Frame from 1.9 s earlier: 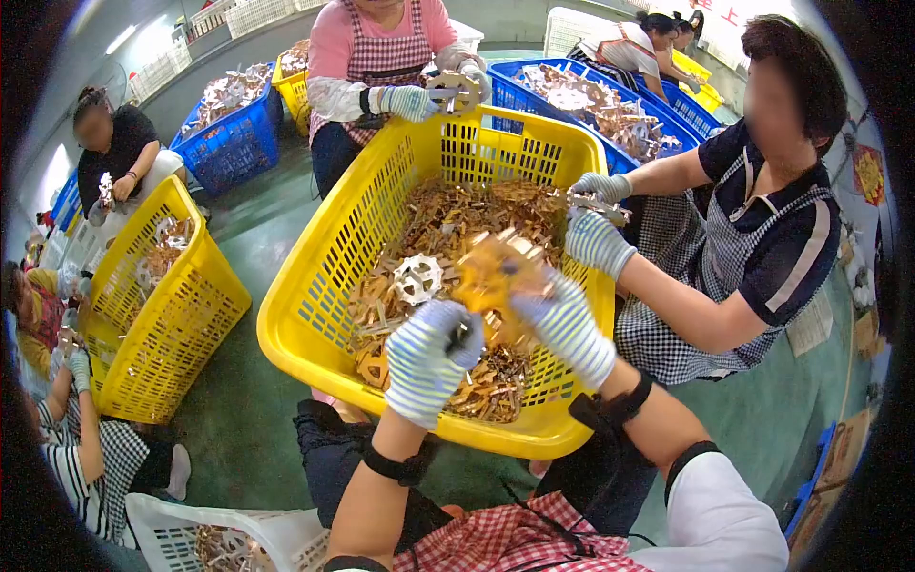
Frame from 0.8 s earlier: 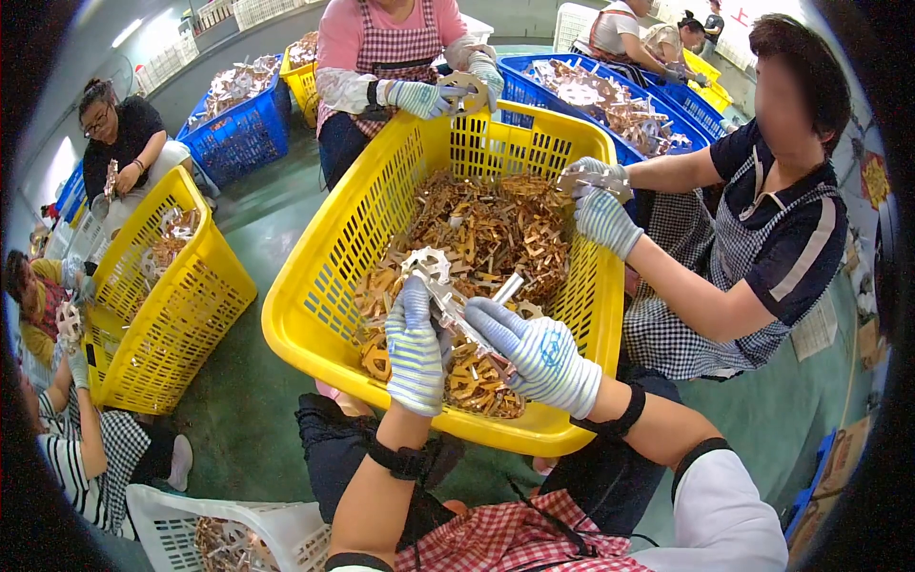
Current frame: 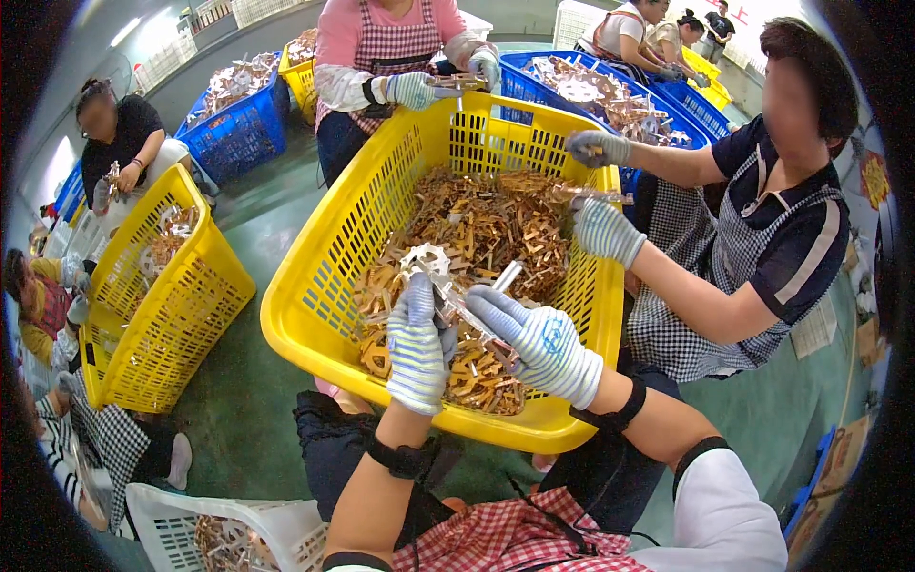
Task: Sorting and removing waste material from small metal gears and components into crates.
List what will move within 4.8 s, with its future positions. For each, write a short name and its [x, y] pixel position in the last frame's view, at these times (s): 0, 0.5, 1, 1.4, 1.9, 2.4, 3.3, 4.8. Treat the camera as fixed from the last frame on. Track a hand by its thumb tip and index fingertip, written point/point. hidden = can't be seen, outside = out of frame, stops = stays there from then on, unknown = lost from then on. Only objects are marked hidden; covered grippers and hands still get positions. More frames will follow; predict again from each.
copper gear with cross spokes: [473, 322] [483, 315] [529, 271] [491, 324] [481, 319] [486, 311] [494, 321] [496, 309]
left hand: [427, 276]/[448, 300] [433, 275]/[439, 294] [416, 283]/[437, 299] [433, 280]/[448, 302] [409, 281]/[423, 302] [419, 293]/[434, 301] [437, 292]/[435, 310] [474, 294]/[454, 303]
right hand: [500, 344]/[472, 302] [497, 339]/[485, 293] [547, 292]/[549, 254] [507, 346]/[489, 305] [504, 344]/[481, 298] [511, 328]/[498, 301] [497, 345]/[481, 315] [499, 330]/[486, 312]

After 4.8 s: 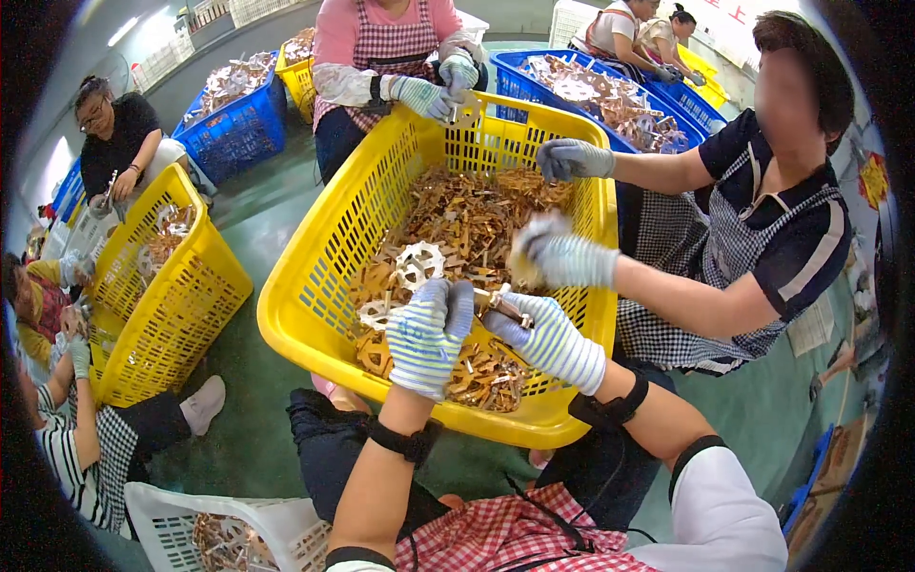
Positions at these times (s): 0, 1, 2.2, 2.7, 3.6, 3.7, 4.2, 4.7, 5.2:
copper gear with cross spokes: [490, 305] [490, 307] [494, 312] [493, 308] [511, 290] [511, 289] [512, 293] [482, 316] [480, 310]
left hand: [469, 290]/[449, 298] [469, 296]/[466, 318] [470, 308]/[452, 312] [463, 294]/[451, 311] [435, 308]/[423, 294] [435, 306]/[423, 293] [470, 309]/[462, 292] [442, 303]/[442, 276] [460, 301]/[449, 303]
right hand: [493, 325]/[480, 308] [491, 322]/[479, 320] [495, 329]/[487, 318] [491, 321]/[484, 305] [533, 272]/[522, 270] [533, 274]/[521, 274] [537, 273]/[521, 275] [536, 294]/[505, 285] [494, 328]/[483, 302]

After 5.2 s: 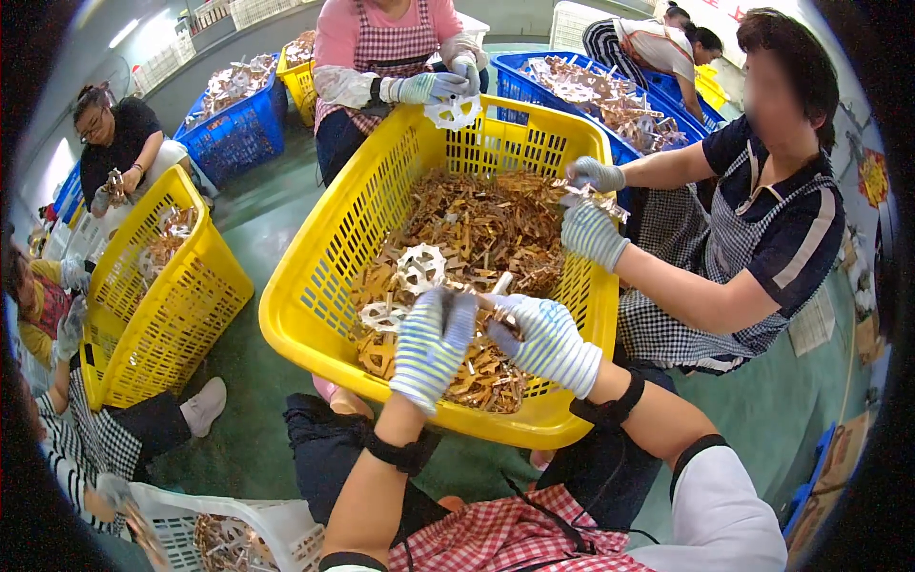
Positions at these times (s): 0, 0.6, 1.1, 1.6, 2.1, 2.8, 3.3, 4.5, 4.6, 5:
copper gear with cross spokes: [483, 310] [491, 308] [481, 305] [528, 272] [487, 312] [486, 294] [494, 294] [310, 277] [283, 281] [183, 548]
copper gear with scrap tabs: hidden hidden hidden hidden hidden hidden hidden [459, 329] [472, 310] [493, 283]
left hand: [463, 301]/[452, 303] [472, 298]/[460, 298] [449, 280]/[447, 295] [430, 284]/[443, 298] [432, 282]/[444, 294] [430, 278]/[446, 282] [441, 297]/[430, 280] [274, 294]/[286, 283] [252, 322]/[231, 307] [138, 496]/[130, 466]
right hand: [497, 329]/[486, 302] [494, 330]/[487, 326] [484, 323]/[480, 304] [549, 249]/[543, 257] [503, 328]/[491, 285] [505, 311]/[499, 275] [521, 270]/[503, 273] [486, 322]/[479, 307] [497, 305]/[493, 287] [531, 283]/[527, 269]

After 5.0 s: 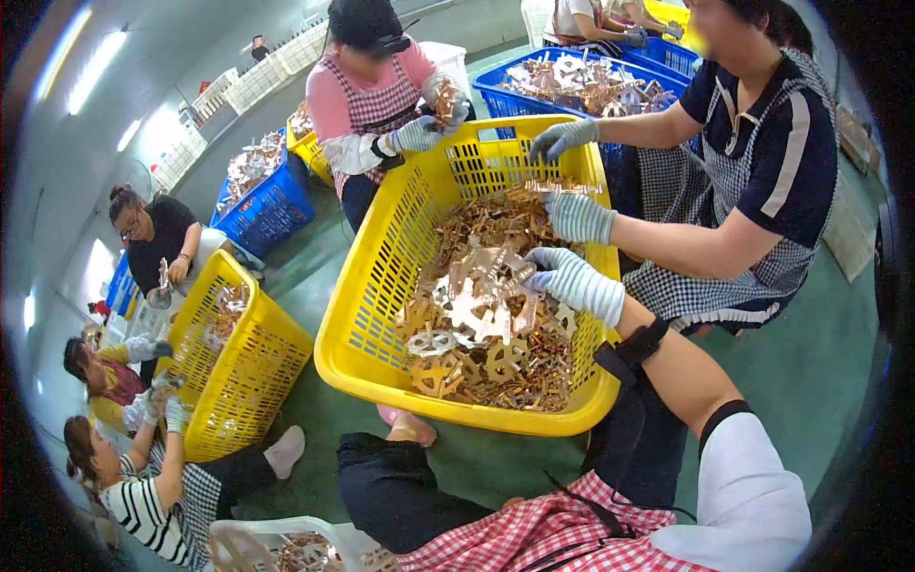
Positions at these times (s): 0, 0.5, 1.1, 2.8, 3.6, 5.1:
copper gear with scrap tabs: [483, 293] [466, 352] [474, 317] [478, 341] [489, 289] [469, 290]
left hand: [205, 509]/[200, 491] [354, 406]/[346, 389] [425, 301]/[424, 293] [426, 310]/[436, 313] [413, 304]/[434, 312] [427, 301]/[437, 301]
right hand: [516, 285]/[513, 273] [501, 321]/[496, 316] [498, 314]/[484, 310] [488, 357]/[468, 322] [505, 312]/[501, 299] [526, 260]/[495, 268]

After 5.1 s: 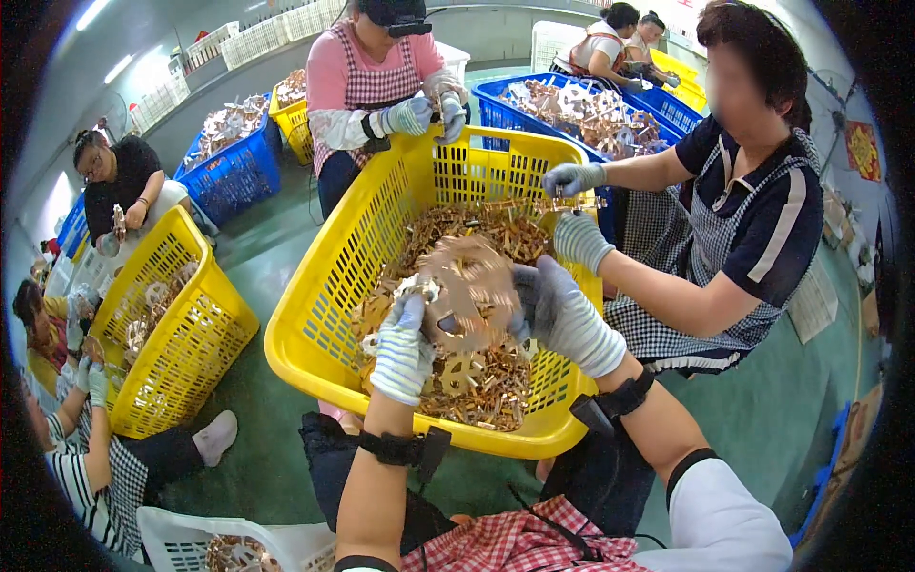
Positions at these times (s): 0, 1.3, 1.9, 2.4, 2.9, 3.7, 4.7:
copper gear with scrap tabs: [469, 293] [476, 308] [472, 318] [472, 324] [483, 325] [241, 355] hidden
left hand: [418, 298]/[428, 299] [414, 297]/[428, 307] [426, 292]/[434, 302] [431, 296]/[431, 307] [478, 312]/[464, 316] [240, 412]/[219, 388] [412, 430]/[422, 421]
right hand: [539, 271]/[502, 275] [501, 322]/[497, 294] [494, 324]/[489, 305] [473, 334]/[471, 325] [486, 340]/[480, 324] [495, 294]/[473, 302] [477, 316]/[467, 330]

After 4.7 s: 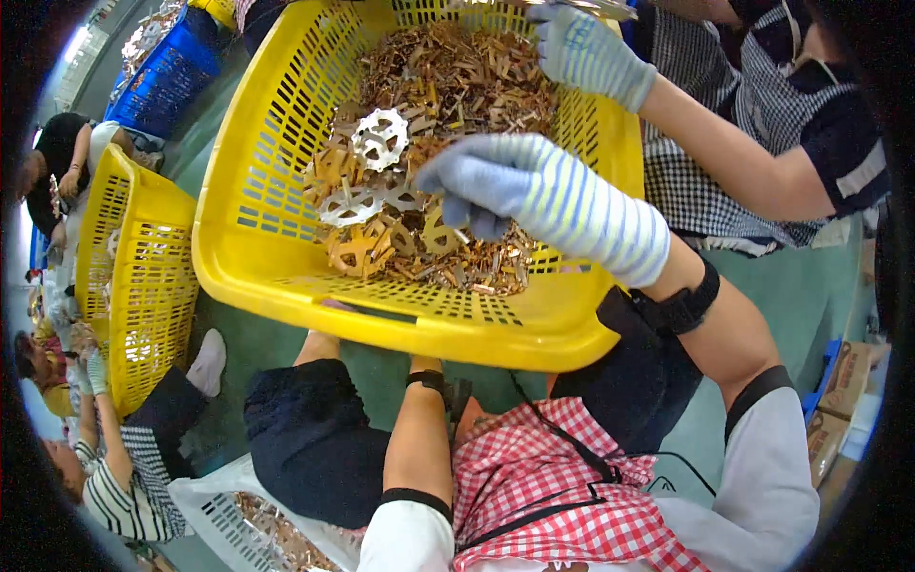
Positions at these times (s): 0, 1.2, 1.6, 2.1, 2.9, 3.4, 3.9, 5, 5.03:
copper gear with scrap tabs: hidden [447, 167] [444, 165] [419, 142] [439, 115] [451, 133] [440, 175] [442, 149] [444, 146]
left hand: [396, 305]/[407, 290] [339, 331]/[350, 325] [372, 220]/[357, 205] [351, 166]/[353, 150] [396, 181]/[379, 158] [371, 169]/[354, 162] [335, 164]/[366, 163] [358, 154]/[366, 164] [356, 153]/[367, 165]
right hand: [449, 164]/[435, 190] [449, 209]/[441, 199] [495, 161]/[477, 154] [514, 129]/[476, 76] [500, 132]/[480, 117] [474, 178]/[460, 138] [462, 197]/[456, 195] [465, 212]/[455, 192] [464, 211]/[451, 184]

